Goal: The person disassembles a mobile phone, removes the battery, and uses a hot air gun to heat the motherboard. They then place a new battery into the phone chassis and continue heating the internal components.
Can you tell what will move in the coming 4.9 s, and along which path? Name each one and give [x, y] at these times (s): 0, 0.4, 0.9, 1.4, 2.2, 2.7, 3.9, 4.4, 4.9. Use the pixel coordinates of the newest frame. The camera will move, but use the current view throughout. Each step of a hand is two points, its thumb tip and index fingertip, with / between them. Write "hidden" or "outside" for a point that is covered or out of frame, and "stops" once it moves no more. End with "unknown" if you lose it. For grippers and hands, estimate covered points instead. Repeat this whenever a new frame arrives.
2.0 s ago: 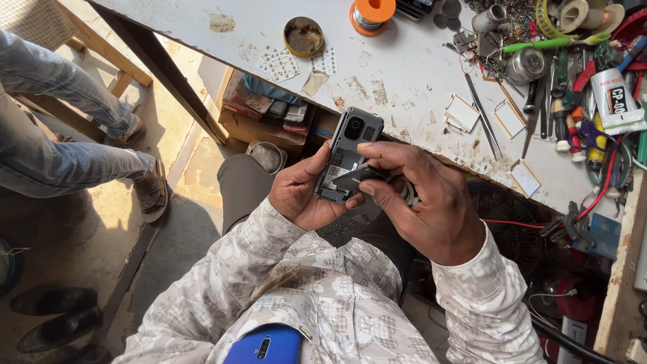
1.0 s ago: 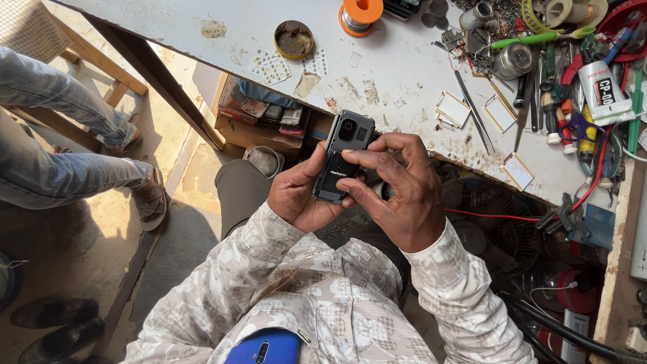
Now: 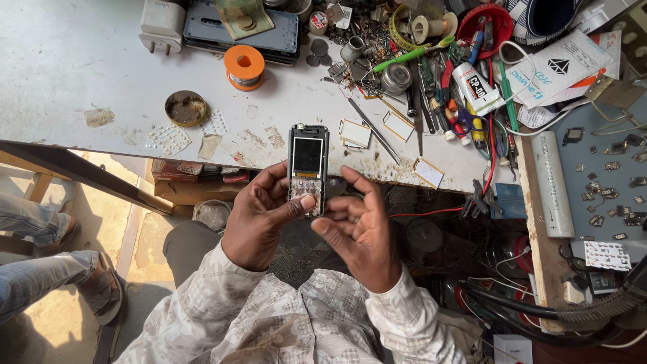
small opened keypad phone: [307, 170] [305, 138] [302, 147] [299, 178] [302, 188] [306, 183] [312, 182] stops
long metal tweezers: [375, 130] [372, 126] [406, 154] [365, 202] [366, 211] [369, 208] [373, 210] stops
left hand: [309, 200]/[303, 162] [307, 167]/[293, 127] [305, 175]/[279, 127] [304, 203]/[298, 178] [304, 213]/[299, 188] [309, 208]/[305, 186] [312, 207]/[307, 184] stops
right hand: [319, 224]/[342, 171] [386, 154]/[396, 117] [369, 167]/[381, 146] [336, 205]/[347, 193] [336, 213]/[348, 202] [340, 210]/[352, 198] [342, 209]/[355, 197] stops

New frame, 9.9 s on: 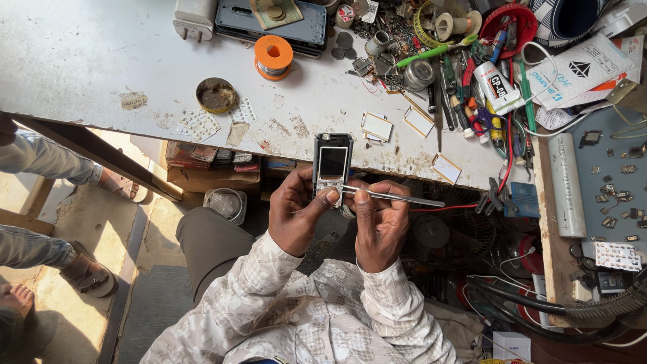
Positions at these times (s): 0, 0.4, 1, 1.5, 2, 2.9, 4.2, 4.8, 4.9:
small opened keypad phone: [332, 170] [335, 170] [327, 167] [332, 161] [337, 158] [335, 159] [326, 156] stops
long metal tweezers: [392, 196] [396, 195] [487, 181] [472, 155] stops
small spare LCD screen with white back: [446, 169] [446, 169] [446, 169] [446, 169] [446, 169] [446, 169] [446, 169] [453, 182] [449, 181]
left hand: [333, 193]/[328, 174] [335, 194]/[332, 173] [329, 190]/[324, 170] [334, 188]/[329, 165] [339, 184]/[334, 164] [337, 184]/[330, 158] [328, 181]/[308, 152] stops
right hand: [362, 196]/[374, 186] [366, 196]/[377, 186] [462, 178]/[462, 167] [483, 173]/[486, 168] [380, 203]/[391, 183] [339, 211]/[351, 182] [420, 186]/[463, 159] [458, 190]/[460, 181] [455, 189]/[457, 180]

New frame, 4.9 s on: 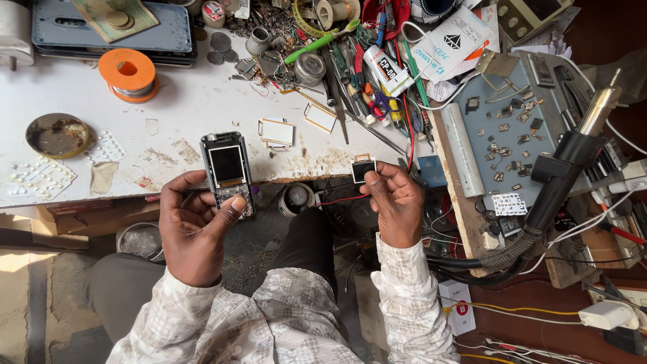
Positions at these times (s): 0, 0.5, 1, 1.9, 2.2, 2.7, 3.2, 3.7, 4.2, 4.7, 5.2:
small opened keypad phone: [227, 175] [232, 173] [242, 171] [265, 191] [271, 187] [268, 185] [244, 184] [165, 165] [191, 159] [281, 165] [280, 162]
black phone battery: hidden hidden hidden hidden hidden hidden hidden [233, 167] [210, 132] stops
small spare LCD screen with white back: [363, 170] [352, 158] [336, 156] stops
left hand: [238, 203]/[205, 177] [238, 203]/[207, 175] [244, 200]/[212, 169] [259, 227]/[229, 169] [264, 225]/[232, 169] [265, 226]/[247, 179] [218, 216]/[233, 189] [159, 217]/[151, 181] [184, 209]/[170, 142] [257, 189]/[277, 138] [265, 188]/[273, 122]
right hand: [370, 176]/[371, 166] [358, 166]/[362, 155] [345, 173]/[346, 155] [273, 230]/[270, 205] [278, 225]/[274, 203] [272, 222]/[271, 198] [240, 239]/[258, 186] [228, 176]/[245, 152] [259, 136]/[246, 101] [309, 190]/[321, 157] [316, 184]/[312, 168]

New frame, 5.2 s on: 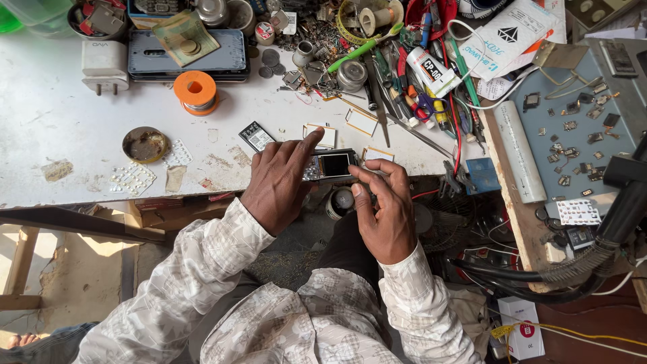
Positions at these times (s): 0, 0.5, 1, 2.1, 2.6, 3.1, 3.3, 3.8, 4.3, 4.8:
long metal tweezers: [427, 141] [427, 141] [422, 138] hidden hidden hidden [249, 182] [295, 205] [293, 205] [299, 207]
yellow soldering iron: hidden hidden hidden outside outside outside outside [431, 181] [420, 170] [421, 168]
left hand: [309, 190]/[315, 128] [309, 188]/[301, 111] [301, 184]/[299, 117] [373, 227]/[381, 199] unknown
right hand: [357, 187]/[353, 171] [349, 181]/[330, 163] [437, 151]/[447, 127] outside outside outside outside [406, 186]/[431, 166] [388, 176]/[412, 158] [386, 175]/[410, 156]

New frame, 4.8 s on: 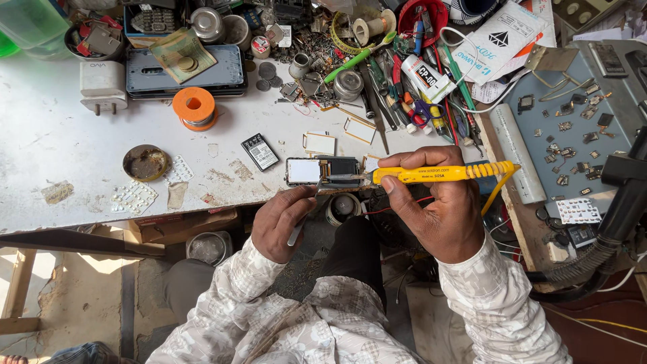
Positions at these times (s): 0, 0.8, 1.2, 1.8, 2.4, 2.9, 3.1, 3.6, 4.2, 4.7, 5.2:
yellow soldering iron: [423, 175] [419, 170] [418, 168] [417, 165] [417, 164] [415, 163] [414, 162] [412, 160] stops
right hand: [389, 183]/[412, 164] [386, 178]/[408, 158] [383, 175]/[405, 156] [383, 174]/[404, 153] [385, 174]/[405, 154] [383, 173]/[402, 152] [383, 172]/[401, 151] [382, 169]/[400, 149] [380, 165]/[399, 146] stops

